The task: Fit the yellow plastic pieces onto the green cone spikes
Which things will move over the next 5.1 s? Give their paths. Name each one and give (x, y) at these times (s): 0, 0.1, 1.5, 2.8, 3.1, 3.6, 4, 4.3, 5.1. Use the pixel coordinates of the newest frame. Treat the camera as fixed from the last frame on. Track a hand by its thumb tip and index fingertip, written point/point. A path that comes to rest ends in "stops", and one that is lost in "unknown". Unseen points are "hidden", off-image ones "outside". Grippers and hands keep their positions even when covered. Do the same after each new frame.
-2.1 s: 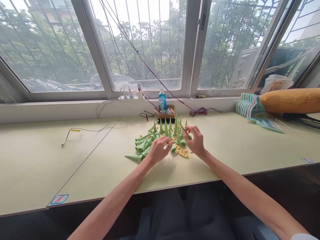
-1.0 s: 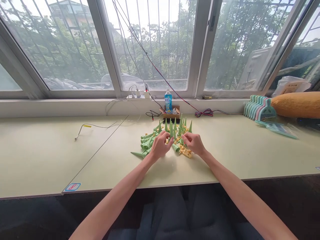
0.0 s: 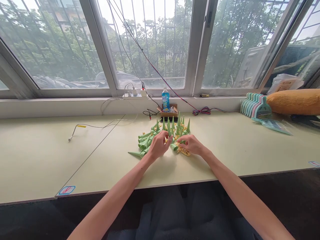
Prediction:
right hand: (180, 144)/(176, 145) (180, 144)/(176, 144) (178, 145)/(176, 146) (179, 135)/(178, 136) stops

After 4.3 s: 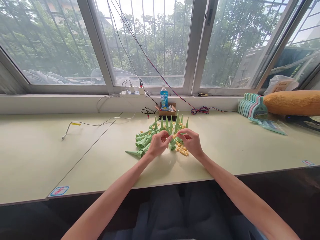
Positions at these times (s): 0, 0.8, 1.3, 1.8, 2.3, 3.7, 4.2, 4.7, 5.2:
green plastic cone spike: (170, 139) (168, 136) (169, 136) (169, 136) (171, 134) (172, 140) (170, 142) (172, 132) (170, 138)
left hand: (173, 136)/(169, 140) (173, 135)/(168, 138) (171, 136)/(168, 138) (172, 138)/(171, 138) (167, 130)/(168, 133) (174, 136)/(172, 130) (173, 136)/(172, 130) (168, 130)/(171, 133) (170, 132)/(171, 135)
right hand: (178, 134)/(178, 135) (178, 134)/(178, 134) (175, 137)/(173, 136) (176, 136)/(176, 141) (178, 133)/(177, 137) (178, 133)/(181, 141) (174, 137)/(176, 142) (178, 134)/(176, 136) (175, 137)/(174, 137)

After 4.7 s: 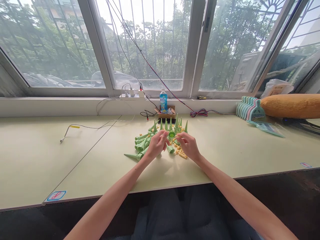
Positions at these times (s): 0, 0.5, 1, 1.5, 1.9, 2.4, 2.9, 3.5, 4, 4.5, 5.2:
green plastic cone spike: (171, 135) (169, 141) (171, 133) (170, 134) (169, 135) (171, 135) (172, 139) (174, 142) (174, 135) (170, 138) (172, 137)
left hand: (167, 133)/(170, 136) (170, 135)/(170, 138) (173, 141)/(170, 132) (172, 141)/(170, 133) (171, 140)/(170, 136) (169, 135)/(171, 136) (172, 138)/(172, 135) (174, 140)/(171, 132) (167, 133)/(171, 145) (167, 132)/(171, 149) (171, 137)/(172, 143)
right hand: (178, 137)/(175, 139) (174, 140)/(173, 140) (175, 140)/(177, 144) (174, 139)/(177, 144) (175, 139)/(177, 144) (177, 137)/(177, 141) (177, 137)/(177, 142) (178, 136)/(180, 144) (180, 135)/(179, 139) (178, 139)/(175, 141) (178, 137)/(177, 141)

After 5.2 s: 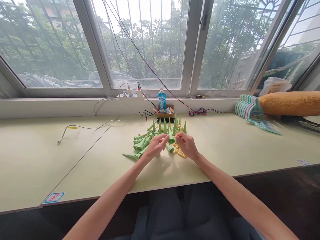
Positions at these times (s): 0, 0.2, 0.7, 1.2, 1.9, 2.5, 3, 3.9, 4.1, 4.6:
left hand: (170, 137)/(171, 142) (171, 139)/(171, 135) (172, 140)/(172, 134) (168, 133)/(171, 134) (173, 141)/(171, 131) (167, 133)/(168, 145) (166, 132)/(169, 149) (172, 139)/(172, 135) (173, 141)/(172, 133) (170, 139)/(171, 132)

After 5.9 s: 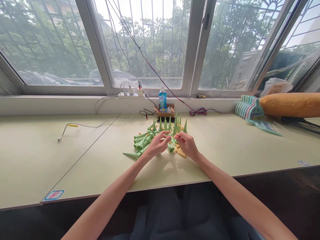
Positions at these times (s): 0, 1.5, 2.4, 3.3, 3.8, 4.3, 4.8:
green plastic cone spike: (173, 140) (171, 135) (170, 138) (172, 133) stops
left hand: (172, 137)/(172, 135) (167, 131)/(168, 141) (170, 135)/(172, 134) (174, 142)/(171, 131) (174, 142)/(170, 129) (173, 141)/(170, 132) (173, 141)/(172, 133)
right hand: (176, 136)/(175, 140) (178, 136)/(175, 138) (176, 137)/(175, 139) (177, 134)/(183, 143) (177, 135)/(180, 143) (175, 136)/(178, 143) (175, 136)/(177, 144)

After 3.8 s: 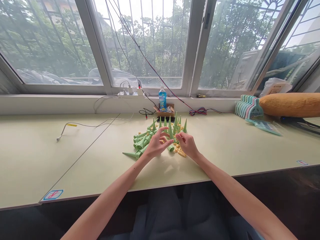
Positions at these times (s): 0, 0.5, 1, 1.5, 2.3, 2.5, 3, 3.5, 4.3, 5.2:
green plastic cone spike: (171, 133) (170, 133) (171, 134) (172, 134) (171, 140) (172, 143) (173, 136) (169, 135) (170, 138) (171, 133)
left hand: (174, 141)/(170, 129) (173, 141)/(170, 131) (172, 141)/(172, 133) (168, 132)/(169, 132) (172, 137)/(171, 134) (173, 140)/(171, 134) (169, 133)/(169, 134) (167, 130)/(171, 146) (170, 133)/(163, 145) (174, 140)/(172, 137)
right hand: (177, 135)/(180, 142) (175, 135)/(178, 142) (174, 136)/(177, 143) (177, 135)/(176, 139) (175, 137)/(174, 140) (175, 137)/(176, 142) (178, 134)/(178, 139) (177, 136)/(174, 137) (176, 137)/(174, 138) (176, 136)/(178, 142)

